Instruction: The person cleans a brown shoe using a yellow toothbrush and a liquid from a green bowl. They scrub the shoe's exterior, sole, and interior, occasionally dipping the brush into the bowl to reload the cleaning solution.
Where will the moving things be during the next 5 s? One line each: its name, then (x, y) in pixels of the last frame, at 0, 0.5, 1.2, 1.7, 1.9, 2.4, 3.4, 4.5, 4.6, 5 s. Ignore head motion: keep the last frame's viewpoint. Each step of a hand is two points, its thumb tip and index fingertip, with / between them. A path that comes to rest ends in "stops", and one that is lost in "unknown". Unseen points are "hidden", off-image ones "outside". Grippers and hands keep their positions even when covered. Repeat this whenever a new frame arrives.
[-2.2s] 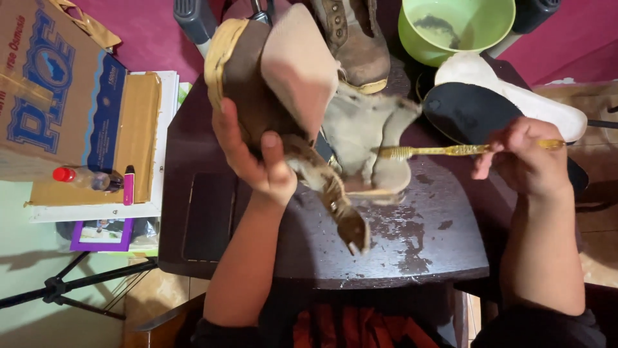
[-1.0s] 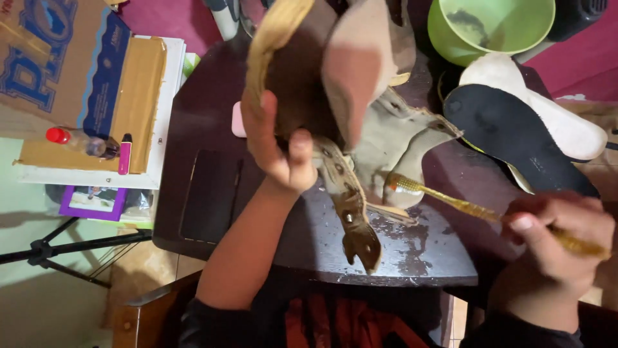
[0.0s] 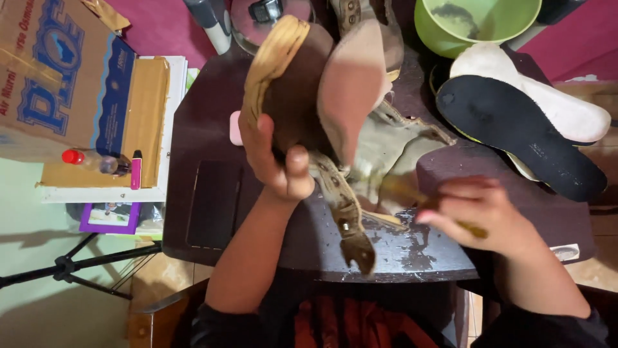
brown boot with yellow sole: (333, 130) (386, 166) (387, 174) stops
yellow toothbrush: (422, 201) (461, 187) (448, 188) (435, 201) (433, 200) (430, 183) (431, 183) (478, 180) (476, 180) (472, 181)
left hand: (293, 152)/(263, 121) (358, 121)/(345, 93) (322, 323)/(305, 297) (295, 315)/(289, 304) (237, 289)/(218, 274) (234, 232)/(187, 222) (231, 231)/(177, 220) (268, 206)/(244, 195) (251, 235)/(203, 228) (233, 234)/(195, 225)
right hand: (427, 216)/(437, 217) (508, 239)/(481, 211) (484, 233)/(462, 210) (467, 241)/(455, 217) (464, 240)/(452, 216) (462, 222)/(448, 199) (462, 221)/(450, 199) (518, 195)/(493, 184) (514, 192)/(490, 184) (507, 185)/(489, 185)

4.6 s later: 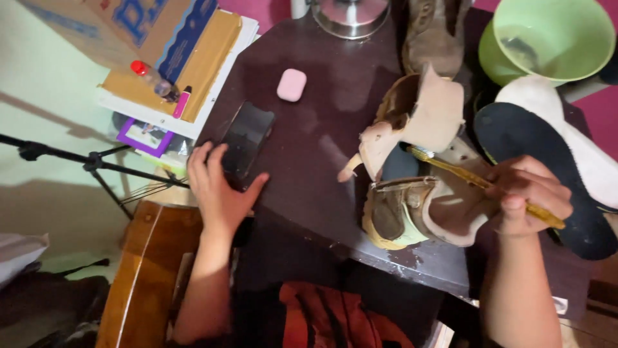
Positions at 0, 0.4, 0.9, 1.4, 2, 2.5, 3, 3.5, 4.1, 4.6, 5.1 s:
brown boot with yellow sole: (415, 164) (415, 164) (415, 164) (424, 169) (414, 141) (419, 142) (423, 145) (422, 150) (419, 145) (423, 148) (426, 150)
yellow toothbrush: (483, 184) (479, 184) (479, 183) (505, 192) (505, 171) (555, 154) (501, 183) (513, 164) (549, 182) (557, 164) (549, 165)
left hand: (266, 170)/(230, 147) (250, 166)/(223, 146) (255, 165)/(216, 139) (405, 98)/(391, 121) (387, 88)/(413, 101) (393, 87)/(415, 100) (392, 86)/(416, 98) (395, 91)/(409, 100) (394, 88)/(414, 100) (402, 91)/(407, 97) (402, 97)/(397, 108)
right hand: (513, 198)/(494, 194) (509, 192)/(493, 195) (509, 193)/(492, 194) (552, 200)/(507, 200) (542, 197)/(526, 189) (565, 149)/(562, 149) (500, 185)/(498, 182) (543, 183)/(531, 188) (543, 195)/(555, 185) (572, 161)/(569, 165) (542, 160)/(544, 167)

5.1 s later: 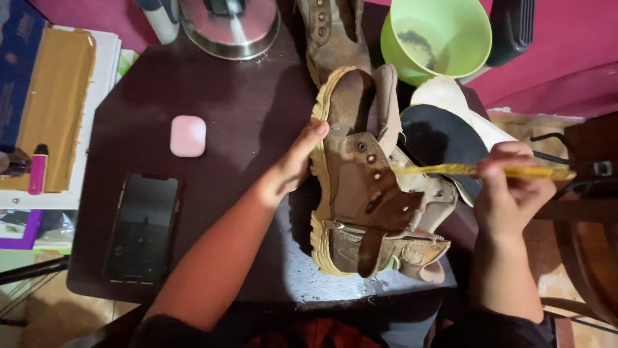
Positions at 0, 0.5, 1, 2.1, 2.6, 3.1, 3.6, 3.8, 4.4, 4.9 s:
brown boot with yellow sole: (365, 181) (367, 182) (356, 185) (373, 188) (375, 191) (372, 192) (372, 190) (375, 189) (383, 194) (381, 192)
yellow toothbrush: (478, 170) (489, 179) (478, 201) (488, 199) (490, 191) (485, 206) (500, 194) (505, 182) (475, 181) (491, 181)
left hand: (325, 126)/(321, 136) (324, 128)/(320, 135) (305, 128)/(320, 125) (340, 144)/(340, 133) (342, 150)/(348, 139) (339, 154)/(367, 137) (354, 180)/(367, 132) (354, 179)/(365, 131) (355, 181)/(356, 129) (355, 179)/(357, 128)
right hand: (471, 167)/(474, 173) (482, 173)/(489, 174) (475, 199)/(473, 200) (467, 206)/(465, 213) (477, 189)/(480, 195) (479, 200)/(481, 200) (505, 185)/(513, 192) (492, 174)/(496, 185) (485, 175)/(489, 187) (493, 177)/(498, 186)

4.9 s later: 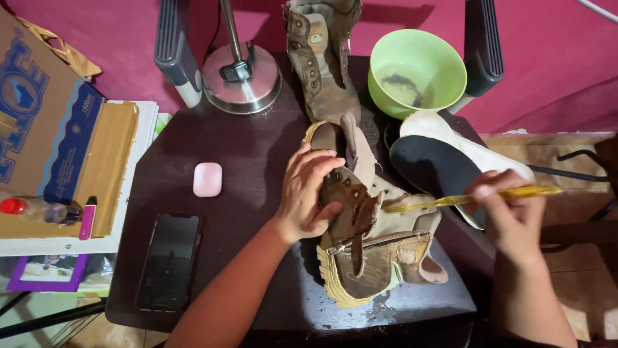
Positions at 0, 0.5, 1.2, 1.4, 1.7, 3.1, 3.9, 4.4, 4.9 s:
brown boot with yellow sole: (365, 215) (362, 212) (361, 212) (360, 210) (364, 212) (359, 207) (355, 208) (348, 212) (343, 210)
yellow toothbrush: (470, 198) (477, 194) (452, 214) (453, 217) (459, 215) (485, 216) (513, 213) (533, 218) (468, 170)
left hand: (338, 204)/(341, 161) (338, 205)/(342, 160) (337, 205)/(339, 160) (333, 204)/(336, 163) (331, 200)/(336, 161) (331, 202)/(334, 160) (323, 198)/(326, 165) (338, 270)/(312, 220) (361, 324)/(333, 285)
right hand: (472, 194)/(478, 202) (473, 192)/(479, 199) (457, 205)/(460, 211) (466, 207)/(469, 217) (474, 209)/(475, 216) (471, 235)/(464, 219) (589, 217)/(568, 205) (610, 213)/(575, 213) (432, 226)/(459, 178)

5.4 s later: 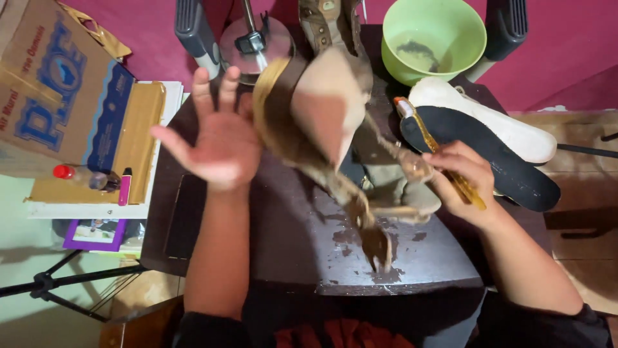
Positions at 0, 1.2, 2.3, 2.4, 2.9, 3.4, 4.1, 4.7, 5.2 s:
brown boot with yellow sole: (338, 145) (357, 262) (347, 236) (348, 237) (346, 234) (349, 236) (351, 238) (353, 233) (355, 232)
yellow toothbrush: (436, 152) (419, 173) (431, 191) (459, 180) (472, 171) (461, 182) (433, 198) (440, 177) (438, 195)
left hand: (155, 131)/(207, 77) (374, 277)/(377, 216) (374, 251)/(363, 182) (371, 253)/(363, 182) (368, 258)/(363, 182) (370, 259)/(369, 185) (370, 263)/(381, 185) (370, 257)/(381, 178) (370, 256)/(380, 176)
right hand: (430, 171)/(427, 159) (396, 215)/(402, 188) (422, 195)/(426, 194) (447, 181)/(451, 181) (456, 167)/(463, 172) (442, 184)/(443, 188) (418, 193)/(423, 193) (422, 187)/(420, 175) (426, 199)/(422, 191)

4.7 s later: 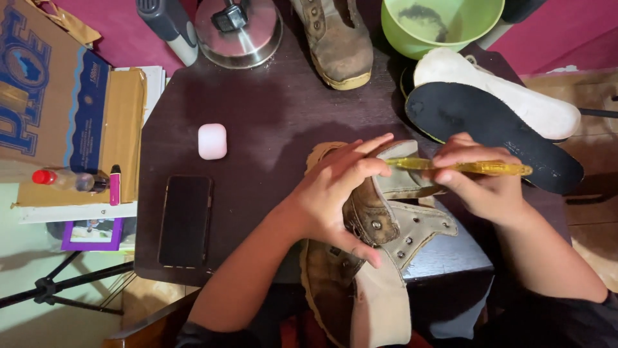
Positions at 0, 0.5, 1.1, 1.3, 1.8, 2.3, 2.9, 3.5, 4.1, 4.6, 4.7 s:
brown boot with yellow sole: (359, 240) (361, 239) (370, 248) (368, 246) (354, 237) (344, 241) (339, 236) (344, 232) (343, 235) stops
yellow toothbrush: (456, 166) (454, 189) (526, 197) (493, 200) (479, 186) (461, 175) (509, 183) (485, 163) (505, 160) (505, 131) (469, 159)
left hand: (380, 267)/(388, 174) (380, 266)/(387, 172) (377, 273)/(388, 178) (375, 272)/(387, 179) (374, 266)/(383, 173) (372, 266)/(380, 174) (369, 265)/(378, 175) (372, 260)/(379, 167) (371, 256)/(381, 142) (371, 258)/(360, 125) (372, 258)/(362, 127)
right hand: (434, 178)/(432, 165) (440, 194)/(435, 184) (492, 204)/(491, 201) (481, 205)/(480, 199) (476, 189)/(486, 180) (463, 175)/(481, 166) (552, 181)/(561, 173) (478, 164)/(495, 155) (542, 165)/(544, 161) (530, 136)/(559, 138) (506, 152)/(540, 149)

